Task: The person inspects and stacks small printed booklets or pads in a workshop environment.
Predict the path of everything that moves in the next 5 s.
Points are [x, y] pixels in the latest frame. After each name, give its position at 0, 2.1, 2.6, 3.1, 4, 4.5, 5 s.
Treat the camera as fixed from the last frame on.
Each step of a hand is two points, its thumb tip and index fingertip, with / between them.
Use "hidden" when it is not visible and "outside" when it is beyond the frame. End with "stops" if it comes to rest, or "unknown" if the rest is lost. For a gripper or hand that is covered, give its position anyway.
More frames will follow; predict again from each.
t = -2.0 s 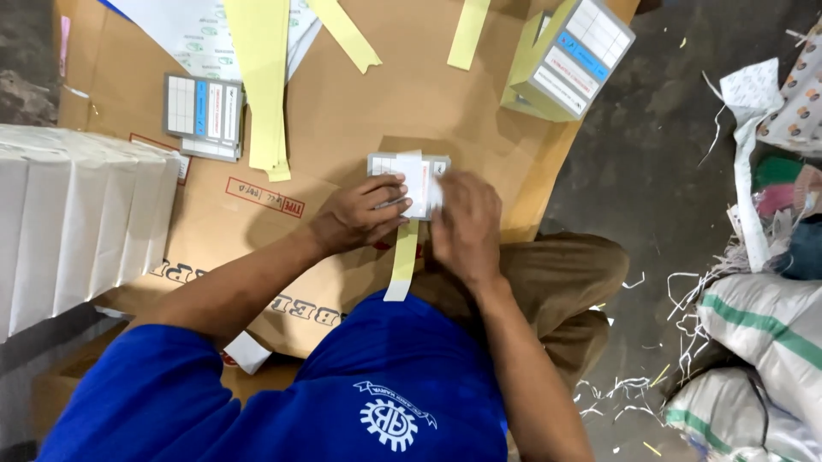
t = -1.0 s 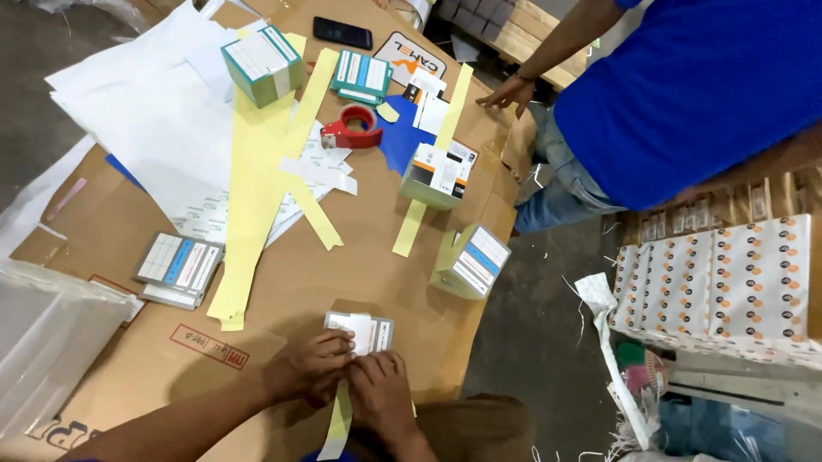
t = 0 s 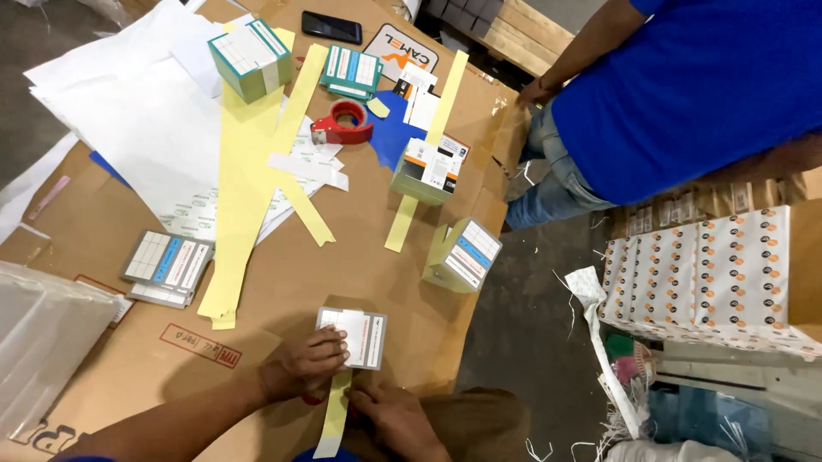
banded stack of grey printed labels: [352, 339] hidden hidden [404, 302] [400, 318] [400, 323] [411, 307]
yellow and white paper band: [340, 385] hidden hidden hidden [399, 328] [398, 344] [410, 328]
right hand: [371, 412]/[351, 391] [427, 324]/[428, 314] unknown

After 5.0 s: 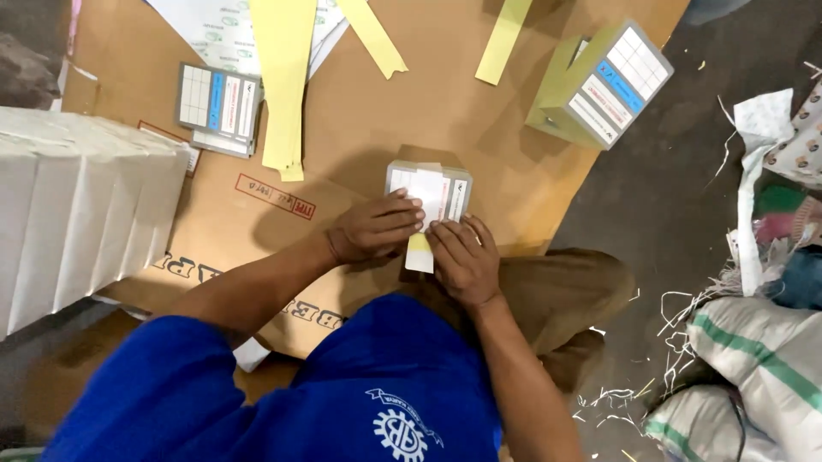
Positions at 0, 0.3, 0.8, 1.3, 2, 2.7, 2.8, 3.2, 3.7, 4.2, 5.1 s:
banded stack of grey printed labels: [429, 195] [429, 190] [426, 185] [427, 185] [429, 183] [426, 186] [424, 189] [425, 194] [425, 193] [456, 198] [462, 201]
yellow and white paper band: [424, 221] [425, 216] [424, 202] [425, 190] [428, 187] [425, 187] [424, 188] [425, 193] [424, 192] [453, 195] [460, 199]
left hand: [405, 232]/[419, 224] [407, 228]/[419, 222] [407, 225]/[415, 219] [419, 224]/[408, 225] [421, 226]/[398, 230] [417, 222]/[413, 222] [417, 222]/[403, 223] [418, 224]/[422, 187] [399, 168]/[386, 161] [435, 222]/[399, 166] [432, 213]/[419, 144]
right hand: [436, 241]/[430, 228] [437, 239]/[430, 225] [441, 233]/[431, 221] [436, 223]/[437, 212] [434, 216]/[444, 212] [427, 179]/[487, 148] [423, 178]/[467, 149] [427, 167]/[450, 163] [425, 188]/[469, 170] [429, 217]/[477, 173] [454, 217]/[506, 161]

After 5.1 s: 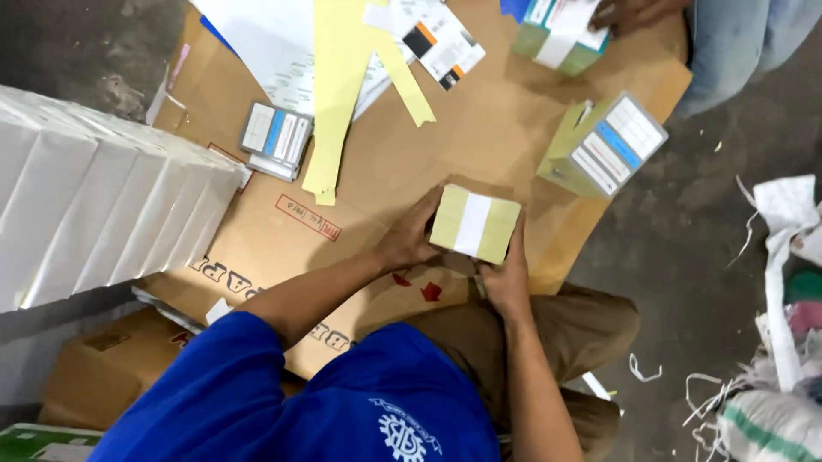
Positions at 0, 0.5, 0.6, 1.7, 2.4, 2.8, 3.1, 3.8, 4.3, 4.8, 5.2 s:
banded stack of grey printed labels: [475, 225] [473, 224] [477, 227] outside outside stops
yellow and white paper band: [474, 225] [473, 219] [479, 228] outside outside stops
thick stack of blue-striped labels: [613, 144] [613, 144] [613, 144] [613, 144] [613, 144] [613, 144] [606, 143] [595, 139] [577, 142] [577, 232] [586, 316]
left hand: [450, 248]/[442, 184] [464, 240]/[450, 179] [471, 224]/[458, 203] outside [372, 21]/[378, 20] [552, 136]/[524, 154] [561, 141]/[538, 155] [550, 143]/[531, 154] [537, 136]/[512, 138] [520, 224]/[509, 209] [552, 370]/[546, 316]
right hand: [470, 253]/[519, 204] [483, 246]/[514, 195] [492, 224]/[507, 202] [545, 302]/[543, 273] [547, 295]/[548, 270] [553, 301]/[554, 275] [555, 302]/[555, 275] [551, 301]/[552, 273] [551, 300]/[551, 274] [595, 298]/[586, 255] [599, 315]/[581, 272]

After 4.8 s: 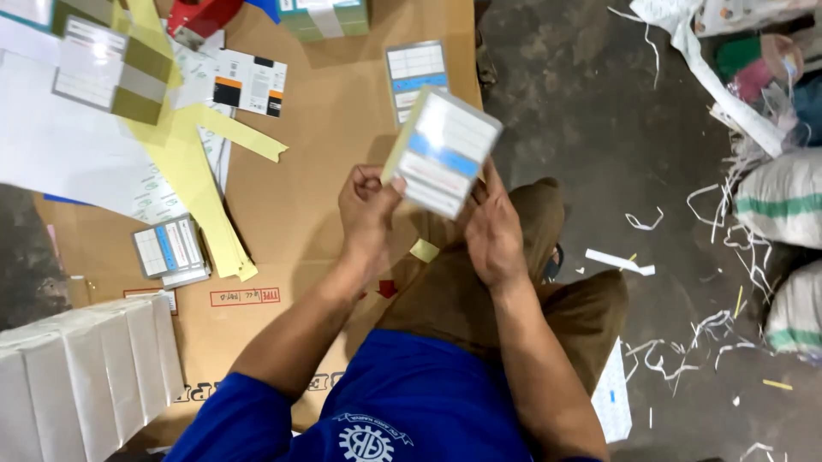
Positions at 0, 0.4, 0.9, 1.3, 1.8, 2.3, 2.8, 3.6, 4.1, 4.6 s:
thick stack of blue-striped labels: [441, 153] [493, 216] [497, 224] [480, 228] [430, 206] [399, 182] [399, 188] [395, 194] stops
left hand: [399, 179]/[386, 174] [502, 281]/[460, 241] [496, 265]/[469, 223] [477, 251]/[452, 220] [417, 222]/[384, 182] [394, 226]/[384, 189] [395, 227]/[395, 202] [386, 219]/[391, 205] [387, 215]/[389, 203] [391, 214]/[394, 204]
right hand: [498, 195]/[476, 164] [524, 205]/[487, 180] [521, 215]/[470, 183] [505, 214]/[453, 188] [445, 201]/[437, 185] [405, 177]/[421, 161] [442, 178]/[443, 175] [447, 206]/[436, 194] [407, 231]/[396, 212] [416, 231]/[427, 206]

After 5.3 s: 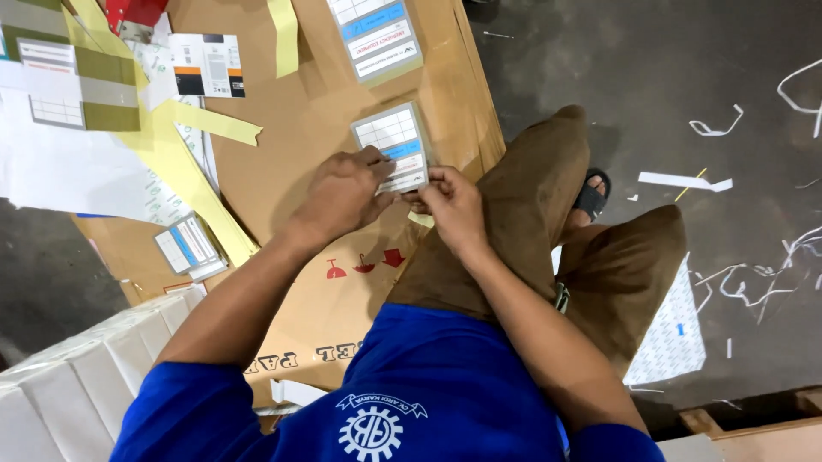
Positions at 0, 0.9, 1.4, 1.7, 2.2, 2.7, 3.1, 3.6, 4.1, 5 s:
thin batch of blue-striped labels: [390, 149] [332, 197] [204, 240] [199, 242] [190, 238] [205, 244] [198, 245] [191, 242] stops
left hand: [391, 198]/[389, 170] [309, 223]/[312, 216] [187, 252]/[183, 249] [182, 256]/[181, 256] [170, 251]/[168, 250] [185, 258]/[183, 256] [181, 258]/[166, 259] [311, 142]/[302, 132] [407, 68]/[397, 24] [410, 40]/[410, 27]
right hand: [423, 187]/[422, 174] [359, 220]/[353, 202] [405, 216]/[401, 187] [403, 221]/[399, 194] [402, 219]/[398, 192] [412, 215]/[409, 189] [419, 203]/[418, 177] [476, 145]/[481, 121] [483, 149]/[490, 122] [489, 157]/[496, 128]

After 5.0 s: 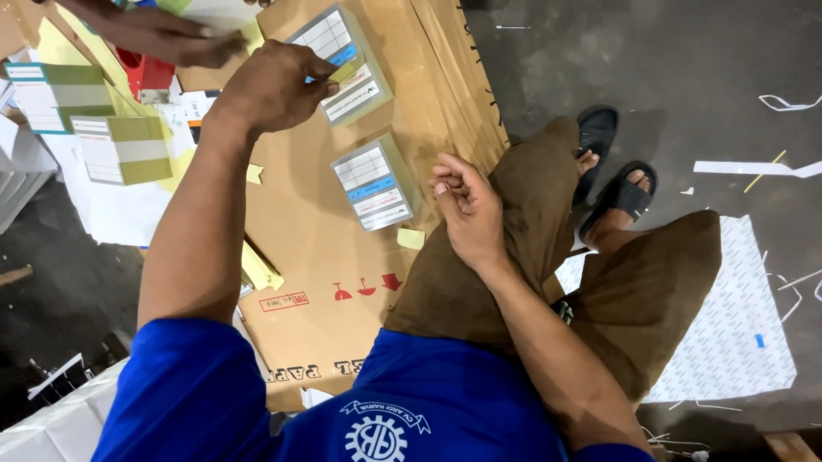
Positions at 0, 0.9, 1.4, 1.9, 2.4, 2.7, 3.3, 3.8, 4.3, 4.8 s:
thick stack of blue-striped labels: [375, 182] [375, 182] [375, 182] [375, 182] [375, 182] [375, 182] [375, 182] [375, 184] [367, 197] [368, 272]
thin batch of blue-striped labels: [327, 51] [323, 49] [333, 58] [287, 194] [215, 283] [243, 269] [230, 277] stops
left hand: [333, 87]/[335, 72] [330, 80]/[332, 74] [353, 112]/[336, 82] [280, 200]/[293, 187] [212, 293]/[212, 303] [240, 281]/[235, 301] [226, 284]/[244, 301] [357, 192]/[335, 180] [345, 206]/[341, 174] [352, 291]/[354, 244]
right hand: [438, 189]/[442, 157] [406, 149]/[402, 130] [380, 78]/[379, 78] [329, 189]/[328, 178] [313, 248]/[309, 224] [330, 240]/[328, 214] [381, 199]/[397, 169] [380, 199]/[394, 184] [374, 213]/[385, 183] [379, 277]/[384, 217]

